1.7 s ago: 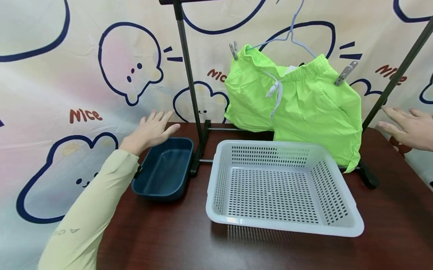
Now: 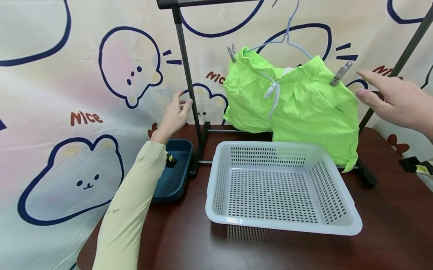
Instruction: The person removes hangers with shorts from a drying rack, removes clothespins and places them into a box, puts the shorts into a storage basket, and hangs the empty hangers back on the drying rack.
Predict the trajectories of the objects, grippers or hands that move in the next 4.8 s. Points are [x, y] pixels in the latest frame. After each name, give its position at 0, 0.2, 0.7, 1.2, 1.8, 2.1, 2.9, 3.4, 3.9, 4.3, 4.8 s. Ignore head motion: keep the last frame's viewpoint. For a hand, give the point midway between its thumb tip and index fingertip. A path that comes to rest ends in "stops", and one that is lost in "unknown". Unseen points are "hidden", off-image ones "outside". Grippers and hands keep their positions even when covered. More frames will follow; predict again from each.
neon green shorts: [292, 101] [292, 101] [292, 101] [292, 101] [292, 101] [292, 101] [293, 101] [295, 101] [297, 100] [299, 97] [299, 94]
light blue wire hanger: [287, 35] [287, 35] [287, 35] [287, 35] [287, 35] [287, 35] [287, 36] [288, 36] [288, 36] [289, 33] [292, 26]
gray clothespin: [342, 73] [342, 73] [342, 73] [342, 73] [342, 73] [342, 73] [342, 73] [345, 69] [349, 67] [353, 61] [356, 57]
right hand: [355, 79] [351, 79] [350, 77] [343, 80] [338, 80] [337, 80] [337, 89] [337, 85] [344, 81] [347, 76] [351, 72]

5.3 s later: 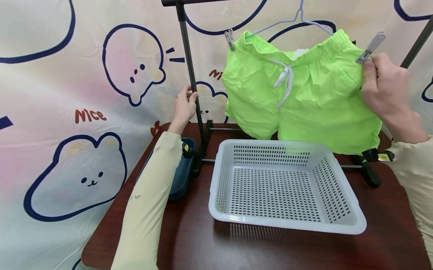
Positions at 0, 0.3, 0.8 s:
neon green shorts: [302, 87] [302, 92] [300, 99]
light blue wire hanger: [300, 14] [300, 22] [300, 29]
gray clothespin: [230, 40] [231, 47] [225, 53]
gray clothespin: [371, 48] [371, 56] [373, 63]
right hand: [362, 63] [364, 70] [366, 77]

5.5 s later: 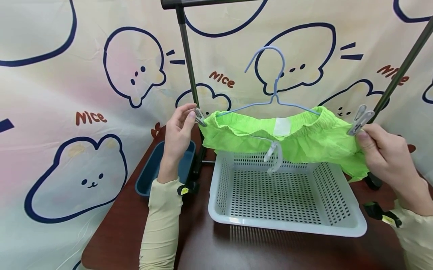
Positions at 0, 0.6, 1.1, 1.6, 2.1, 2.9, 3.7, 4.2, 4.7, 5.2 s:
light blue wire hanger: [275, 97] [276, 99] [277, 101] [274, 105] [273, 106] [273, 106] [273, 107] [272, 107] [270, 109] [267, 111]
gray clothespin: [200, 118] [199, 124] [202, 130] [205, 133] [204, 134] [202, 133] [199, 134] [198, 132] [199, 131] [191, 128]
left hand: [190, 109] [193, 118] [196, 124] [200, 129] [198, 130] [194, 130] [188, 130] [187, 129] [190, 127] [179, 129]

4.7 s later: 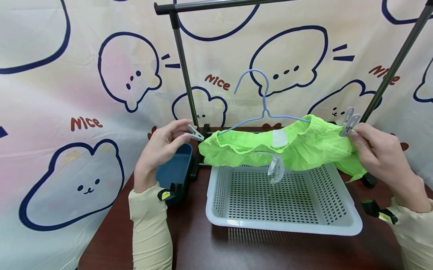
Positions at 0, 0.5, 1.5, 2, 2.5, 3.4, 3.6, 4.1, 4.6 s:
gray clothespin: [196, 133] [187, 131] [185, 128] [182, 129] [178, 135] [176, 143] [175, 144] [173, 149] [173, 153]
left hand: [187, 130] [176, 133] [174, 127] [171, 129] [167, 135] [167, 142] [167, 144] [165, 149] [165, 153]

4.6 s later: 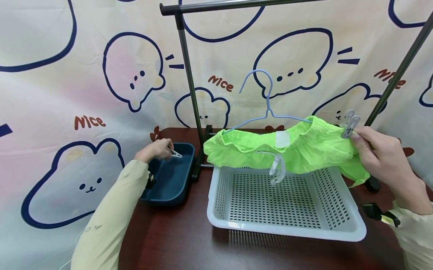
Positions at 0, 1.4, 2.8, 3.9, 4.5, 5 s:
gray clothespin: [175, 154] [180, 162] stops
left hand: [168, 153] [173, 155] [179, 130] [193, 125] [201, 119] [217, 120]

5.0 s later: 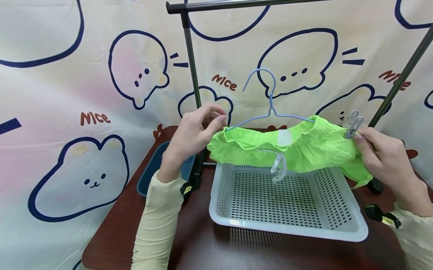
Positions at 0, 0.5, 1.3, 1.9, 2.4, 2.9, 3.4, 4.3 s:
left hand: [219, 118] [238, 118] [274, 114] [313, 123] [332, 126] [347, 126] [354, 120] [351, 124]

